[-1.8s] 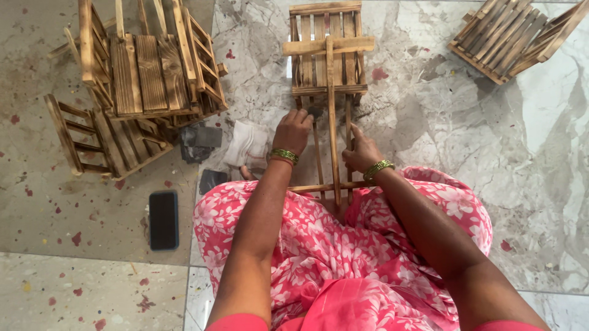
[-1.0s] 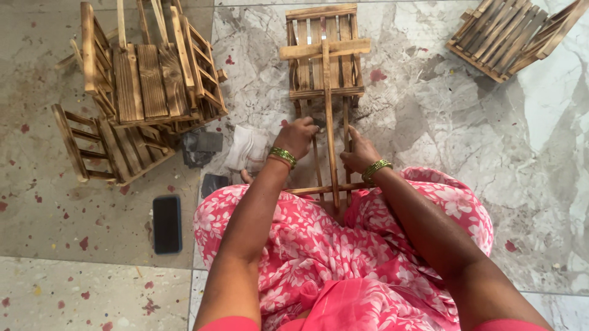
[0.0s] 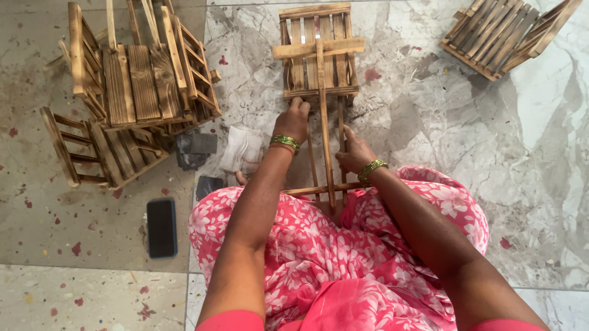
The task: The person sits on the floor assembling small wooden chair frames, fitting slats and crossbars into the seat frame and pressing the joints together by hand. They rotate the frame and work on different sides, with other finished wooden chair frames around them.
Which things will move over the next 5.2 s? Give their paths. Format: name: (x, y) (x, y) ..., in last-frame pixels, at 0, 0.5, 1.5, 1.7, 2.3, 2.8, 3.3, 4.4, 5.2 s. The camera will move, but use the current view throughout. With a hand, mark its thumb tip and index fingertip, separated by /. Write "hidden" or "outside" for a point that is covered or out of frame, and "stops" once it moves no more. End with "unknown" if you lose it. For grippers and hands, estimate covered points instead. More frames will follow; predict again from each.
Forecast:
small dark sandpaper piece: (305, 104) (300, 104) (305, 110) (310, 123) (308, 121) (302, 110) (303, 102) (308, 135) (309, 134)
left hand: (301, 119)/(307, 110) (297, 112)/(304, 106) (300, 119)/(303, 123) (304, 132)/(307, 133) (299, 130)/(305, 130) (296, 120)/(302, 119) (299, 112)/(302, 111) (301, 143)/(304, 144) (299, 146)/(303, 144)

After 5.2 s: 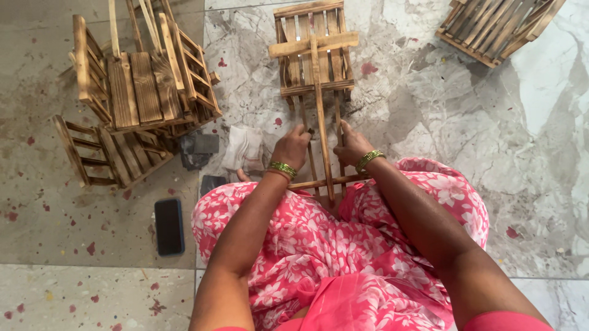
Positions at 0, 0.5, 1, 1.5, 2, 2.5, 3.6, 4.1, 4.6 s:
small dark sandpaper piece: (310, 131) (312, 146) (319, 169) (321, 170) (321, 172) (322, 171) (322, 170) (322, 171) (316, 149)
left hand: (301, 143)/(305, 142) (301, 157)/(312, 152) (309, 172)/(311, 176) (314, 173)/(314, 178) (308, 174)/(317, 176) (316, 182)/(321, 176) (318, 181)/(320, 175) (311, 180)/(318, 178) (307, 157)/(317, 159)

